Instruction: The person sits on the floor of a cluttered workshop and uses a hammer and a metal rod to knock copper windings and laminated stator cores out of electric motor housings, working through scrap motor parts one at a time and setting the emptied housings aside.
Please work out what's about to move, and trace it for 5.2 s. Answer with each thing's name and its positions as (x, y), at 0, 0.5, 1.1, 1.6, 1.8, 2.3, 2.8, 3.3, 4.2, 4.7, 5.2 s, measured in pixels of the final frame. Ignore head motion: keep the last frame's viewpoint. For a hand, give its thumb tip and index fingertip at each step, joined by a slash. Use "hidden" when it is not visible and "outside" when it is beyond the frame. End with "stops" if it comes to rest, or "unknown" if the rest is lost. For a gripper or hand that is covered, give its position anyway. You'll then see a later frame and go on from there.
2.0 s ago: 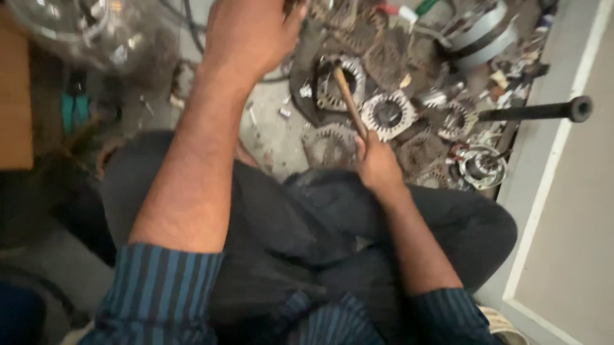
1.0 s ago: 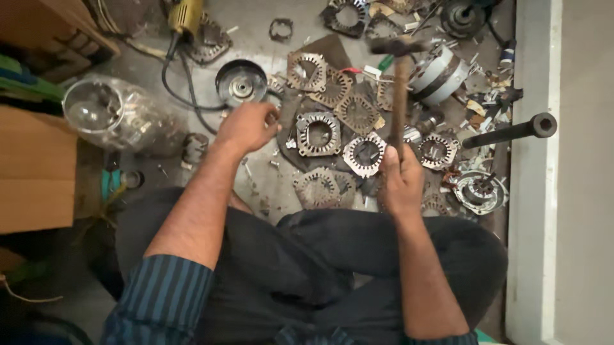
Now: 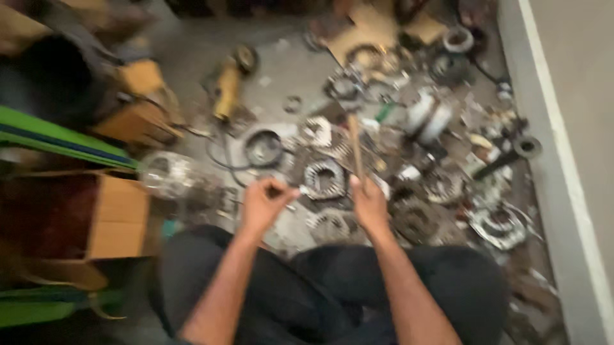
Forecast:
wooden-handled hammer: (356, 149) (346, 168) (360, 186) (352, 176) (366, 178) (414, 292) (346, 182) (388, 285) (405, 295) (356, 169) (374, 284)
small dark metal scrap piece: (275, 193) (316, 248) hidden hidden hidden hidden hidden hidden hidden hidden hidden
left hand: (295, 194)/(285, 196) (340, 255)/(338, 239) outside (228, 214)/(239, 199) (246, 218)/(257, 205) (261, 215)/(269, 203) (258, 214)/(266, 202) (260, 216)/(269, 203) (263, 219)/(270, 206) stops
right hand: (354, 178)/(356, 192) (345, 195)/(347, 191) (353, 203)/(355, 209) (346, 203)/(347, 199) (355, 201)/(358, 208) (387, 211)/(384, 213) (345, 213)/(355, 216) (346, 213)/(357, 221) (358, 225)/(366, 226) (347, 203)/(349, 210) (347, 208)/(353, 214)

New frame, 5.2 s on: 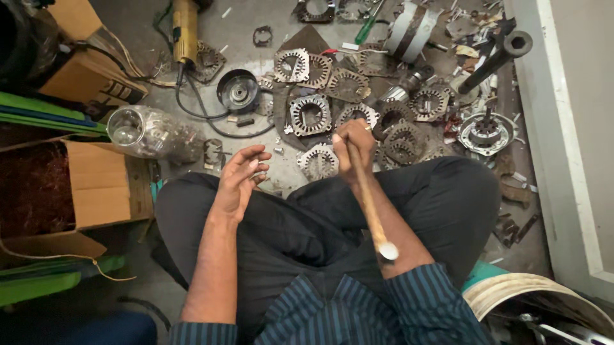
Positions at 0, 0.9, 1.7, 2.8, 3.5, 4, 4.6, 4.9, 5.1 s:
wooden-handled hammer: (370, 206) (367, 193) (387, 161) (345, 108) (344, 111) (368, 82) (334, 111) (316, 124) (315, 129)
right hand: (336, 137)/(343, 143) (337, 130)/(341, 136) (335, 125)/(338, 135) (328, 138)/(336, 152) (331, 141)/(340, 141) (346, 125)/(355, 120) (320, 137)/(325, 139) (325, 145)/(328, 143) (329, 157)/(330, 151)

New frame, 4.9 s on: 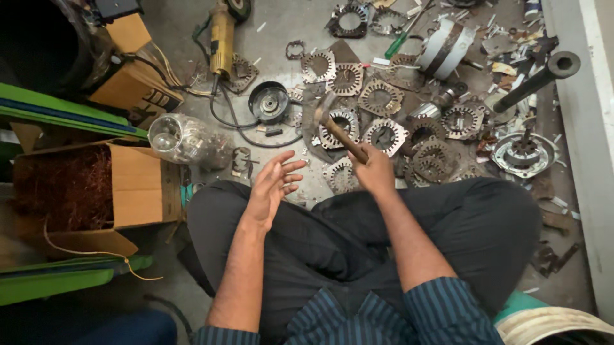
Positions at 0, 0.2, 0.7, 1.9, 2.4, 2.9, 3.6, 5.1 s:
wooden-handled hammer: (343, 137) (342, 142) (344, 134) (468, 149) (378, 132) (376, 106) (494, 132) (460, 143)
left hand: (279, 167)/(292, 156) (284, 169)/(296, 158) (287, 172)/(298, 160) (310, 124)/(309, 113) (311, 142)/(307, 123) (306, 143)/(302, 121) (300, 147)/(298, 127) (304, 149)/(301, 128)
right hand: (352, 159)/(355, 156) (354, 171)/(355, 164) (350, 157)/(356, 158) (415, 121)/(431, 127) (398, 147)/(408, 147) (400, 126)/(412, 119) (451, 101)/(440, 104) (405, 115)/(399, 122)

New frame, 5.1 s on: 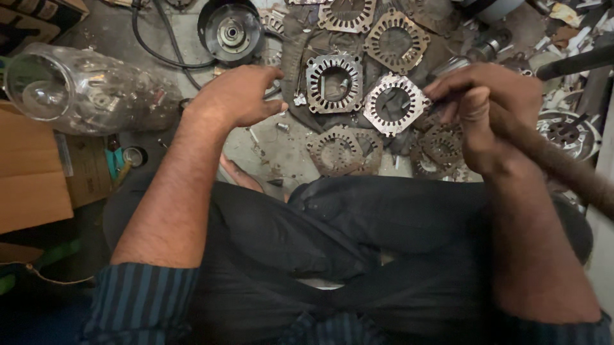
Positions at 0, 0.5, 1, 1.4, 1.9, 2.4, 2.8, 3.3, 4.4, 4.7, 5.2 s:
wooden-handled hammer: (547, 153) (395, 62) (405, 52) (371, 73) (364, 76) (366, 70) (366, 73) (362, 73) (372, 55) (368, 59) (376, 57)
right hand: (470, 94)/(439, 93) (403, 117)/(427, 124) (414, 88)/(431, 76) (409, 103)/(418, 90) (398, 105)/(411, 97) (399, 101)/(411, 92) (398, 102)/(412, 95) (390, 105)/(405, 93) (398, 87)/(408, 81) stops

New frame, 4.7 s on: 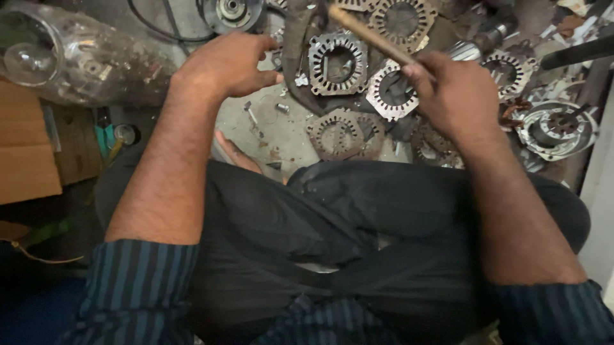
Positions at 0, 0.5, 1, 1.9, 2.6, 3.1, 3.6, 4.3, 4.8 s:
wooden-handled hammer: (374, 38) (382, 36) (370, 54) (379, 44) (381, 54) (369, 51) (378, 32) (392, 20) (411, 13)
left hand: (278, 80)/(275, 43) (278, 81)/(275, 43) (277, 80)/(275, 43) (277, 80)/(275, 44) (278, 81)/(275, 43) (277, 81)/(275, 44) (277, 81)/(275, 46) (287, 69)/(282, 38) (293, 63)/(287, 30)
right hand: (406, 69)/(418, 65) (403, 67)/(415, 62) (402, 77)/(415, 68) (411, 71)/(423, 61) (409, 75)/(420, 64) (404, 78)/(416, 66) (405, 71)/(417, 58) (427, 61)/(434, 57) (434, 69)/(439, 54)

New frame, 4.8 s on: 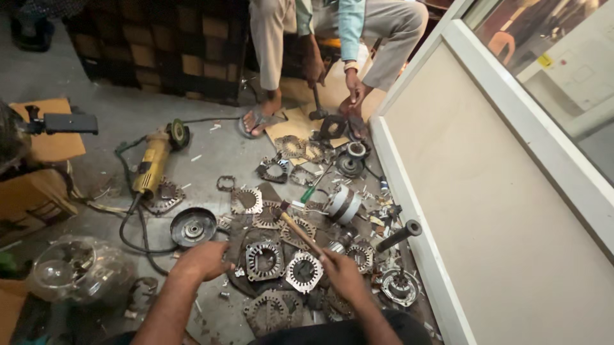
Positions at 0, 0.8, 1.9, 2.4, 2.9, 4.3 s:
wooden-handled hammer: (301, 235) (289, 261) (294, 253) (301, 247) (291, 259) (292, 250)
right hand: (321, 263)/(321, 254) (309, 287)/(308, 269) (309, 280)/(308, 266) (312, 277)/(314, 263) (308, 281)/(309, 267) (308, 281)/(309, 265)

